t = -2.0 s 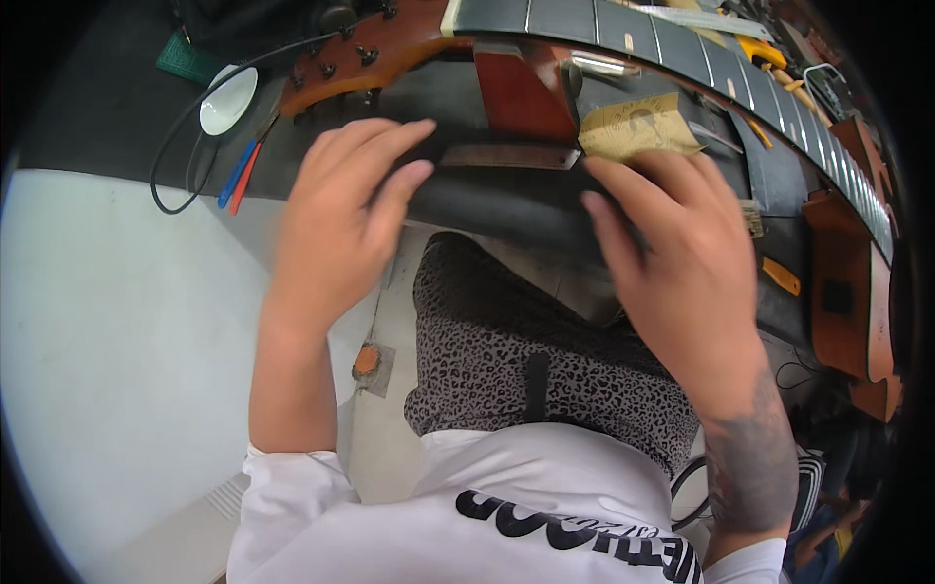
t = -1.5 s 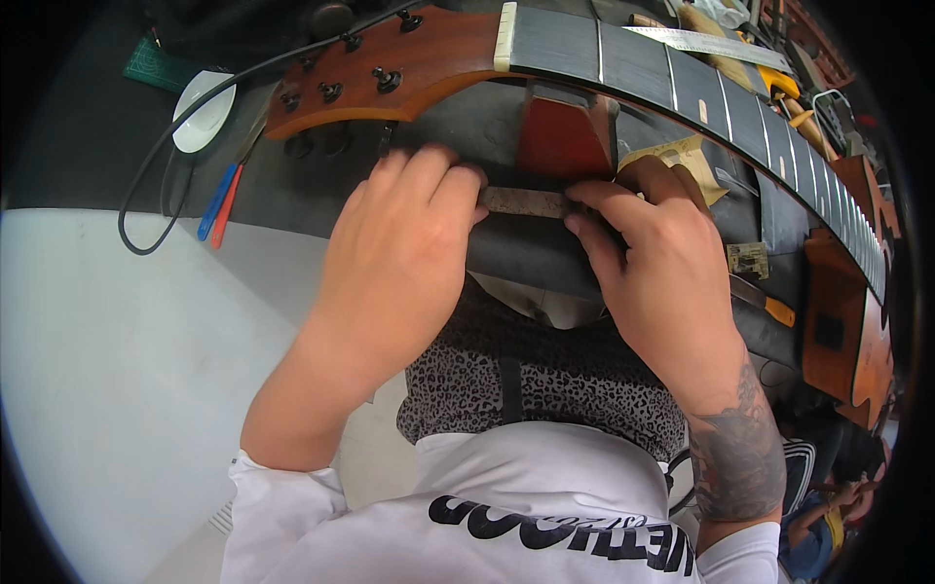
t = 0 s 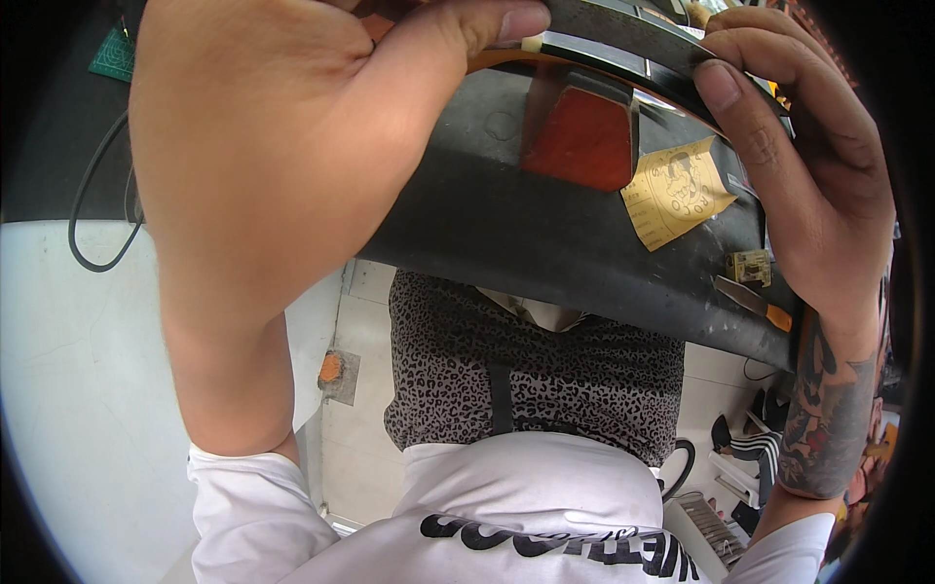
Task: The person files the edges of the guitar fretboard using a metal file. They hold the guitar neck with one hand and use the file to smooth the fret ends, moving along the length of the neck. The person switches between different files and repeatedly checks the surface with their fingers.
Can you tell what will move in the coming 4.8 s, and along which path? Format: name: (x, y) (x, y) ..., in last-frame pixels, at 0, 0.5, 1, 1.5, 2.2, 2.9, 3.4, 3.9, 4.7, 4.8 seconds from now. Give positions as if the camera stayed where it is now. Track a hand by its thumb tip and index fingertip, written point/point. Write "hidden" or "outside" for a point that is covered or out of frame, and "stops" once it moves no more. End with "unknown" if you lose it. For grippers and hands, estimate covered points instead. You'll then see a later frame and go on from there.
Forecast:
flat grey metal blade: (625, 29) (615, 29) (603, 25) (603, 25) (599, 26) (589, 25) (604, 25) (597, 26) (595, 25) (585, 24)
left hand: (506, 12)/outside (529, 19)/outside (523, 18)/outside (533, 16)/outside (522, 9)/outside (510, 12)/outside (525, 10)/outside (504, 12)/outside (491, 10)/outside (496, 10)/outside

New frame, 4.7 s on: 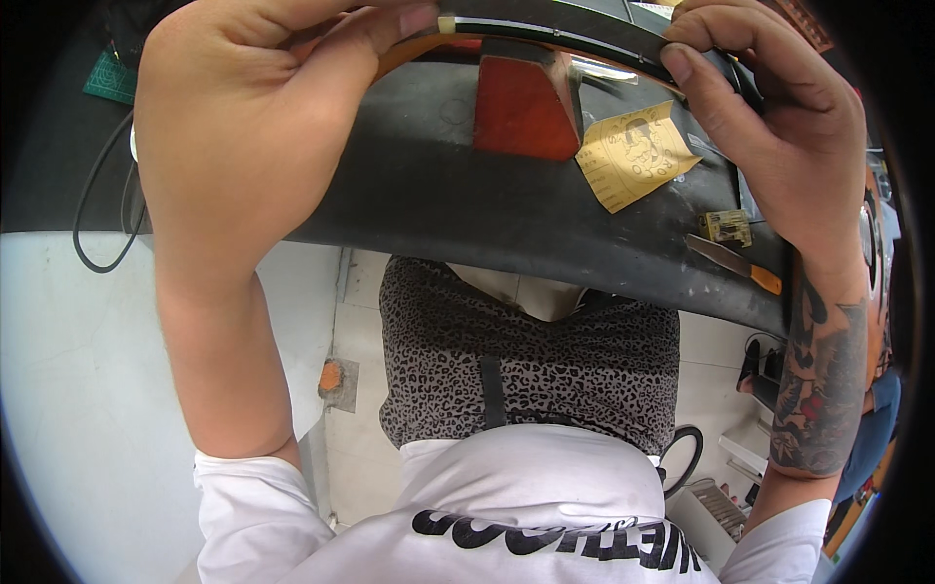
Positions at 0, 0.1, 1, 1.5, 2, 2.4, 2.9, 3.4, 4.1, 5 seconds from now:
flat grey metal blade: (562, 16) (553, 16) (660, 251) (630, 259) (616, 268) (621, 266) (631, 274) (626, 267) (623, 266) (615, 255)
left hand: (427, 4)/outside (432, 3)/outside (415, 50)/(434, 22) (355, 100)/(314, 53) (309, 141)/(281, 99) (300, 144)/(265, 113) (295, 141)/(252, 117) (301, 137)/(257, 117) (312, 137)/(235, 119) (195, 205)/(183, 188)

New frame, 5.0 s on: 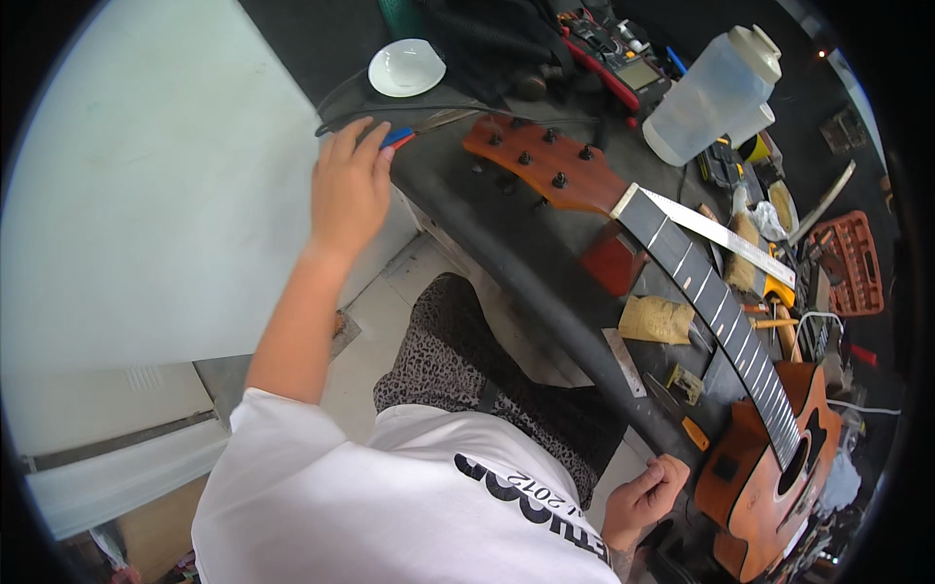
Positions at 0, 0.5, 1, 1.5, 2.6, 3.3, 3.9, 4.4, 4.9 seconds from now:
blue-handled metal file: (424, 127) (412, 122) (582, 309) (773, 309) (770, 310) (696, 319) (700, 323) (714, 326) (733, 294)
left hand: (389, 151)/(385, 131) (353, 155)/(349, 141) (557, 418)/(543, 377) (744, 384)/(751, 376) (711, 387)/(706, 364) (619, 253)/(518, 180) (627, 240)/(525, 177) (635, 242)/(532, 180) (647, 252)/(536, 176)
right hand: (652, 462)/(649, 463) (628, 462)/(639, 454) (661, 421)/(658, 356) (767, 364)/(734, 351) (759, 374)/(750, 368) (733, 355)/(722, 291) (739, 353)/(722, 293) (743, 352)/(728, 296) (740, 329)/(727, 275)

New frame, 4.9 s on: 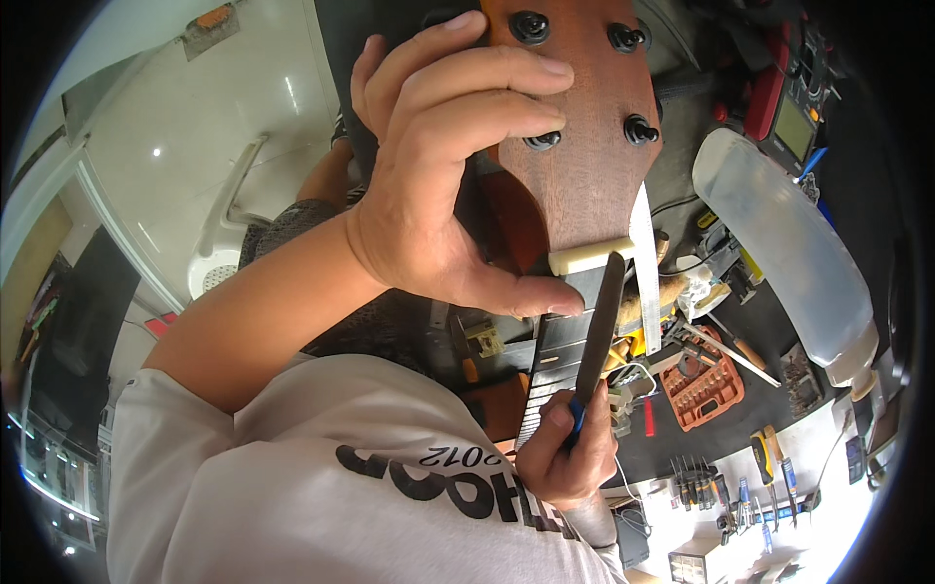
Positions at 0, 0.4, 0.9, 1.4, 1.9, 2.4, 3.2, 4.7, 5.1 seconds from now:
blue-handled metal file: (596, 350) (611, 333) (620, 331) (616, 333) (617, 332) (614, 330) (615, 333) (607, 332) (605, 334)

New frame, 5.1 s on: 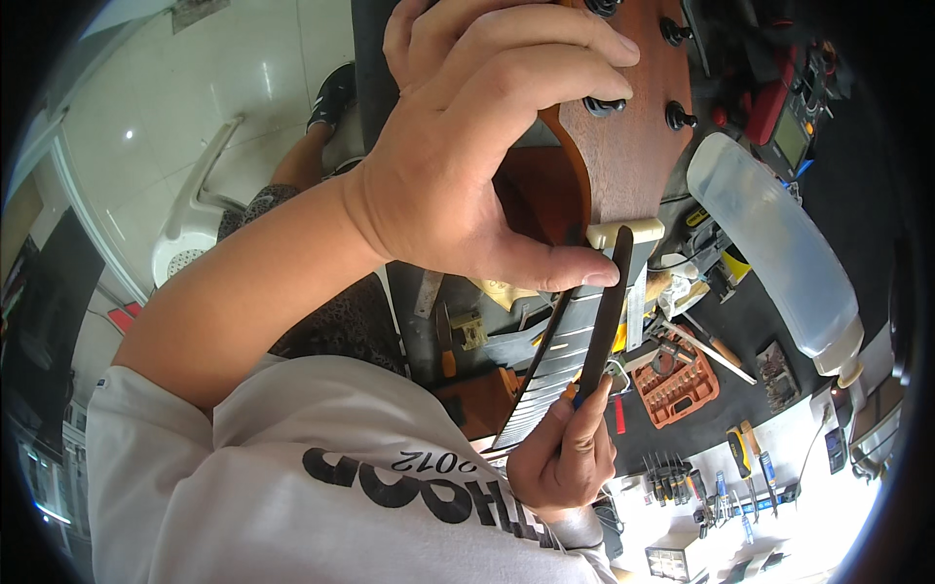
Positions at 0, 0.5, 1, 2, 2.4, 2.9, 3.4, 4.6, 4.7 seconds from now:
blue-handled metal file: (606, 321) (605, 297) (570, 276) (535, 251) (537, 233) (545, 309) (537, 242) (588, 282) (623, 337)
left hand: (574, 272)/(594, 75) (570, 270)/(594, 73) (537, 269)/(579, 64) (535, 258)/(518, 17) (538, 261)/(526, 15) (535, 256)/(526, 13) (545, 247)/outside stops
right hand: (561, 400)/(609, 360) (559, 388)/(607, 348) (554, 385)/(589, 336) (545, 380)/(585, 331) (538, 371)/(575, 310) (545, 393)/(585, 350) (542, 374)/(583, 318) (572, 395)/(634, 358) (584, 404)/(654, 371)

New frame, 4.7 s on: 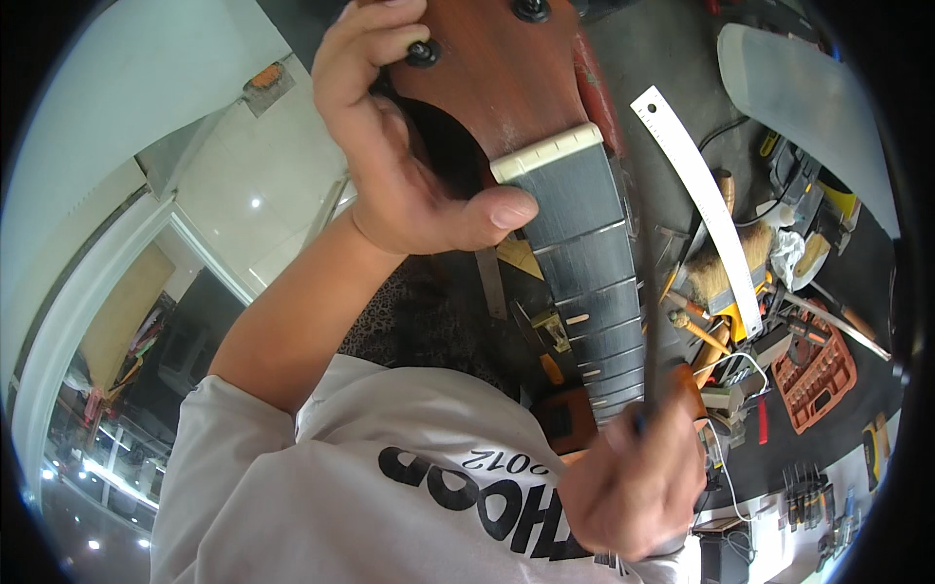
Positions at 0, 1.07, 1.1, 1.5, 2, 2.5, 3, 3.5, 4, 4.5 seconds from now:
blue-handled metal file: (650, 299) (622, 303) (623, 303) (634, 300) (613, 233) (579, 272) (552, 223) (537, 185) (552, 239) (539, 197)
left hand: (510, 214)/(367, 22) (546, 214)/(410, 31) (547, 214)/(412, 31) (560, 199)/(424, 31) (564, 186)/(438, 33) (519, 212)/(377, 26) (512, 196)/(374, 22) (505, 204)/(371, 18) (500, 207)/(376, 16) outside
right hand: (625, 396)/(684, 339) (619, 412)/(650, 358) (619, 412)/(650, 358) (617, 410)/(655, 360) (610, 370)/(636, 304) (604, 386)/(624, 328) (594, 355)/(613, 294) (595, 357)/(608, 290) (596, 368)/(609, 308) (586, 343)/(598, 275)

